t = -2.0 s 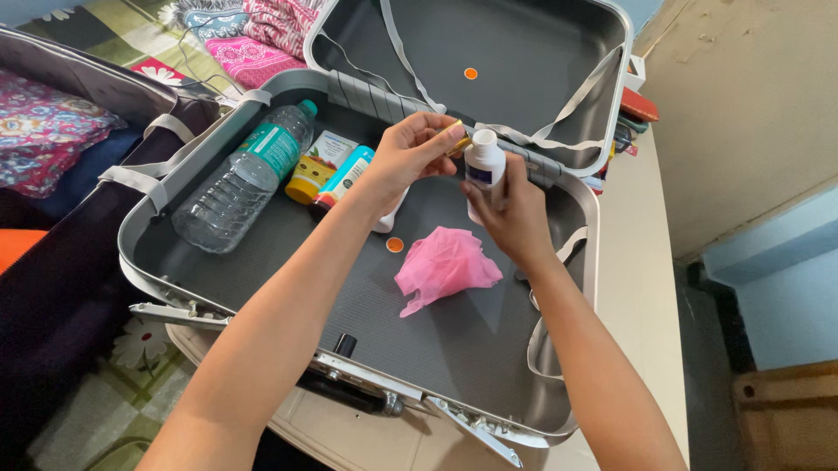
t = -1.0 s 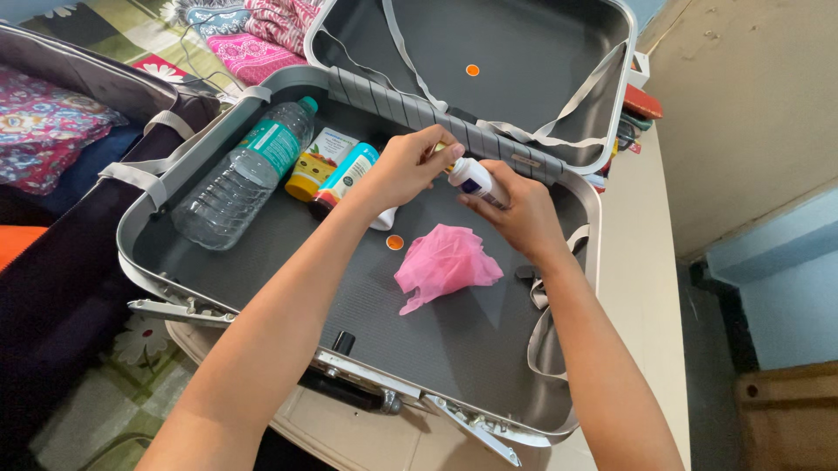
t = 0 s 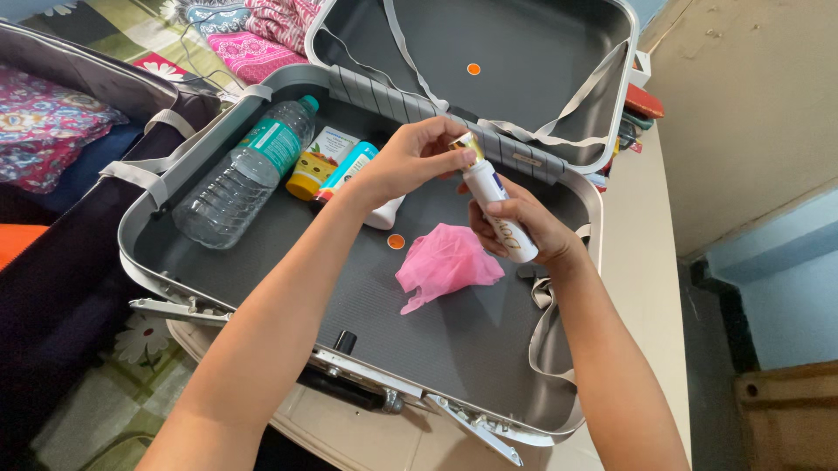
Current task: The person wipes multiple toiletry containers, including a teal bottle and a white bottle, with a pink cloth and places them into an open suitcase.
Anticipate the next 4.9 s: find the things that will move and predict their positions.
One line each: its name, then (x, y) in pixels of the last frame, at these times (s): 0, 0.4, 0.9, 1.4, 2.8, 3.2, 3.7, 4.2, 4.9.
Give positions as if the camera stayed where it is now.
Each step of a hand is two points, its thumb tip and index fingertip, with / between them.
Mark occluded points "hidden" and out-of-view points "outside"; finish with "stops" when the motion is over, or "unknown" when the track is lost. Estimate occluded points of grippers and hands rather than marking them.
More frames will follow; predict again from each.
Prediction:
small white Dove bottle: (498, 209) (492, 216) (496, 216) (488, 222) (481, 225) (482, 222) (483, 220) (473, 213) (494, 228)
gold bottle cap: (467, 149) (458, 158) (463, 163) (453, 173) (448, 183) (452, 175) (456, 177) (452, 187) (461, 185)
left hand: (472, 156)/(474, 145) (460, 131)/(466, 128) (459, 146)/(465, 140) (466, 146)/(448, 158) (468, 160)/(440, 155) (458, 181)/(460, 174) (468, 163)/(447, 167) (465, 175)/(445, 177) (471, 146)/(457, 171)
right hand: (493, 206)/(461, 191) (490, 211)/(451, 204) (493, 210)/(458, 202) (477, 223)/(456, 207) (463, 233)/(462, 214) (466, 231)/(461, 208) (467, 229)/(466, 209) (458, 236)/(467, 204) (481, 242)/(459, 221)

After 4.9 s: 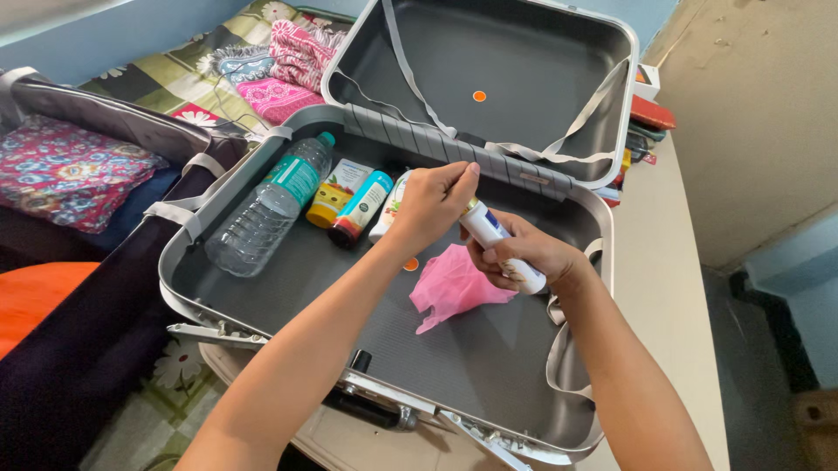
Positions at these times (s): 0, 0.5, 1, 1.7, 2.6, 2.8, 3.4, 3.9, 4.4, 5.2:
small white Dove bottle: (500, 245) (478, 218) (472, 238) (480, 217) (485, 218) (491, 213) (481, 183) (557, 188) (540, 198) (449, 179)
gold bottle cap: (467, 205) hidden hidden (514, 172) (523, 209) (529, 207) (488, 146) (580, 141) (554, 137) (442, 120)
left hand: (474, 169)/(463, 193) (460, 179)/(452, 199) (468, 180)/(444, 206) (486, 256)/(487, 222) (468, 231)/(469, 208) (472, 216)/(476, 200) (442, 167)/(486, 170) (459, 159)/(510, 177) (455, 156)/(487, 163) (457, 157)/(458, 156)
right hand: (489, 259)/(467, 240) (472, 238)/(486, 204) (456, 260)/(454, 231) (517, 181)/(544, 139) (531, 177)/(524, 204) (540, 175)/(530, 203) (455, 212)/(464, 166) (541, 168)/(556, 161) (570, 160)/(519, 191) (452, 289)/(437, 265)

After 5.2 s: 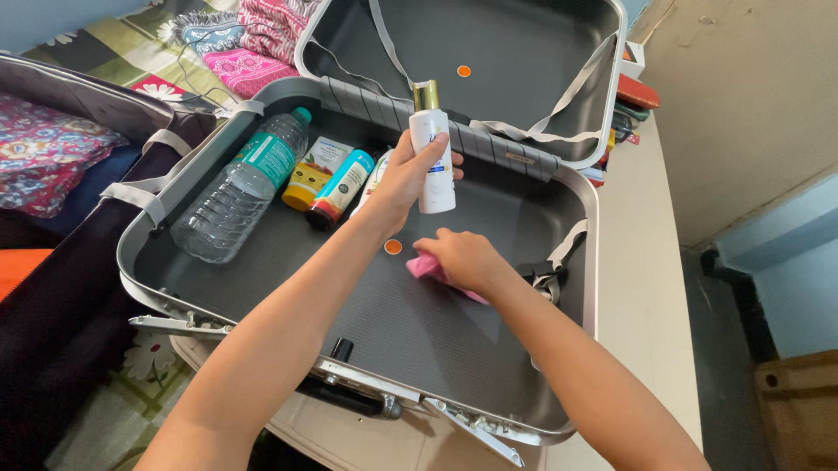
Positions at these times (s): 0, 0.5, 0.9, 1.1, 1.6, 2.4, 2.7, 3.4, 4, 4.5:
small white Dove bottle: (433, 160) (416, 187) (424, 194) (435, 200) (409, 202) (390, 221) stops
gold bottle cap: (426, 96) (458, 124) (466, 134) (472, 146) (438, 146) (421, 196) (413, 192) stops
pink cloth: (433, 270) (447, 191) (489, 208) (472, 227) (423, 277) (465, 259) (463, 264) (456, 270) (458, 273) (462, 183)
teal pump bottle: (340, 187) (340, 187) (340, 187) (340, 187) (340, 187) (340, 187) (340, 187) (349, 175) (350, 175) (422, 160)
left hand: (442, 136)/(442, 135) (443, 136)/(462, 159) (453, 138)/(460, 172) (483, 178)/(457, 180) (446, 152)/(434, 189) (421, 231)/(427, 197) (422, 227)/(426, 200) (349, 183)/(338, 161) (362, 190)/(338, 161) (433, 184)/(415, 152)
right hand: (436, 273)/(421, 249) (483, 196)/(467, 159) (500, 180)/(498, 168) (499, 198)/(486, 180) (429, 231)/(424, 191) (490, 234)/(477, 216) (487, 239)/(474, 216) (479, 245)/(464, 225) (478, 248)/(461, 226) (514, 175)/(504, 167)

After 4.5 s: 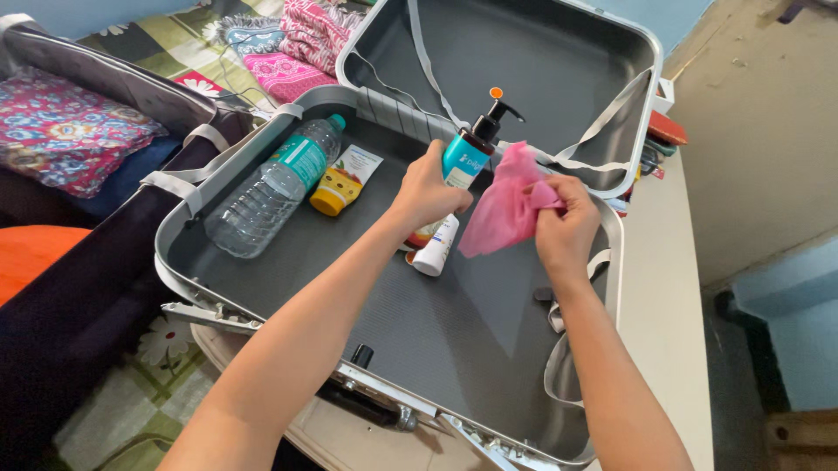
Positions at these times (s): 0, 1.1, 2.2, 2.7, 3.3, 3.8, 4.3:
pink cloth: (508, 205) (550, 171) (602, 191) (565, 175) (564, 190) (527, 268) (523, 272)
teal pump bottle: (456, 177) (492, 209) (496, 229) (492, 224) (491, 220) (493, 218) (501, 209)
left hand: (462, 201)/(446, 167) (496, 233)/(483, 199) (519, 246)/(505, 215) (514, 244)/(504, 209) (509, 240)/(502, 204) (501, 246)/(503, 199) (498, 239)/(511, 195)
right hand: (544, 199)/(534, 190) (560, 167)/(565, 162) (642, 178)/(639, 181) (580, 167)/(589, 155) (585, 174)/(591, 167) (530, 243)/(518, 231) (517, 248)/(511, 227)

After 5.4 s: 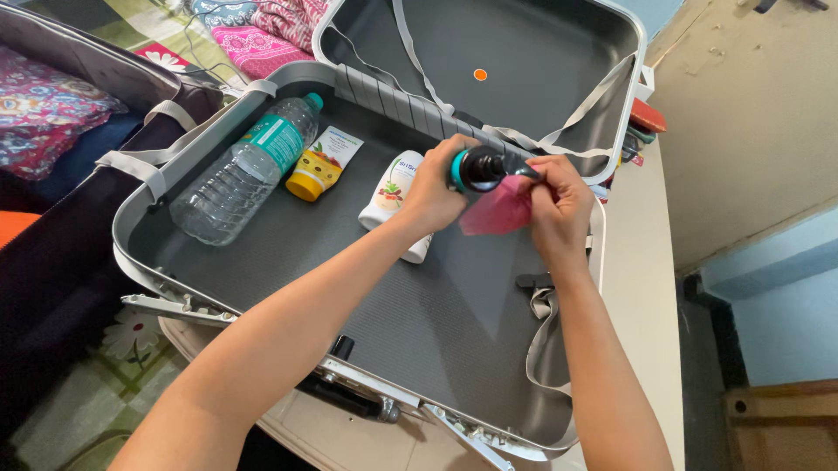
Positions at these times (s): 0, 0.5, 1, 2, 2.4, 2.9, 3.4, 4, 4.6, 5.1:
pink cloth: (500, 207) (473, 165) (491, 161) (510, 170) (458, 184) (487, 193) (496, 185) (491, 200) (479, 218) (437, 233)
teal pump bottle: (467, 171) (453, 152) (455, 160) (471, 178) (455, 153) (439, 152) (435, 159) (463, 183) (467, 172) (417, 153)
left hand: (468, 196)/(482, 156) (475, 163)/(467, 143) (471, 185)/(472, 147) (470, 212)/(490, 166) (467, 159)/(460, 142) (467, 177)/(480, 133) (449, 184)/(474, 143) (470, 213)/(482, 160) (494, 169)/(472, 144) (450, 131)/(415, 103)
right hand: (538, 185)/(522, 184) (455, 199)/(445, 168) (489, 193)/(476, 170) (526, 188)/(514, 164) (465, 209)/(454, 197) (507, 188)/(505, 155) (500, 185)/(499, 164) (514, 185)/(507, 157) (489, 188)/(486, 155) (447, 212)/(440, 210)

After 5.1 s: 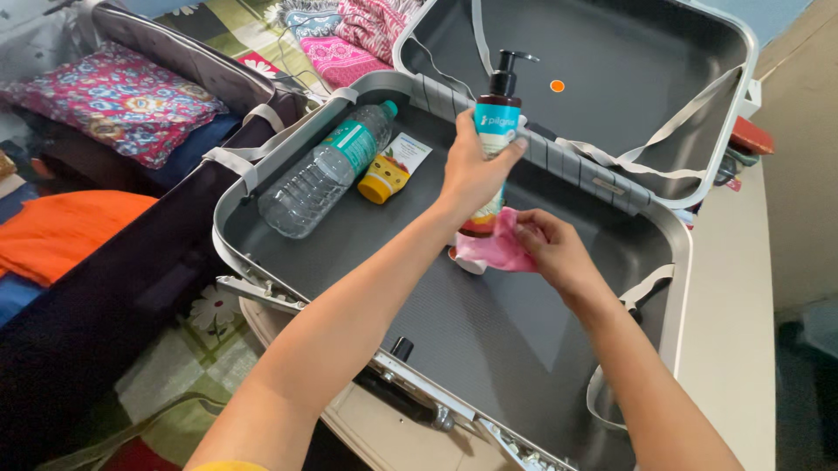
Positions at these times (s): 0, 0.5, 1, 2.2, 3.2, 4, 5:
small white Dove bottle: (471, 258) (471, 258) (471, 258) (471, 258) (503, 233) (492, 217) (497, 221)
pink cloth: (501, 245) (572, 253) (547, 277) (540, 281) (543, 280) (543, 277) (508, 274)
teal pump bottle: (490, 164) (415, 172) (404, 184) (408, 186) (413, 192) stops
left hand: (525, 142)/(490, 112) (434, 176)/(421, 145) (425, 181)/(419, 148) (428, 178)/(421, 156) (509, 271)/(514, 221) (493, 246)/(499, 208) (508, 252)/(526, 247)
right hand: (515, 224)/(506, 221) (577, 241)/(596, 231) (548, 260)/(563, 245) (539, 267)/(549, 250) (539, 263)/(541, 245) (541, 269)/(536, 248) (574, 242)/(580, 232)

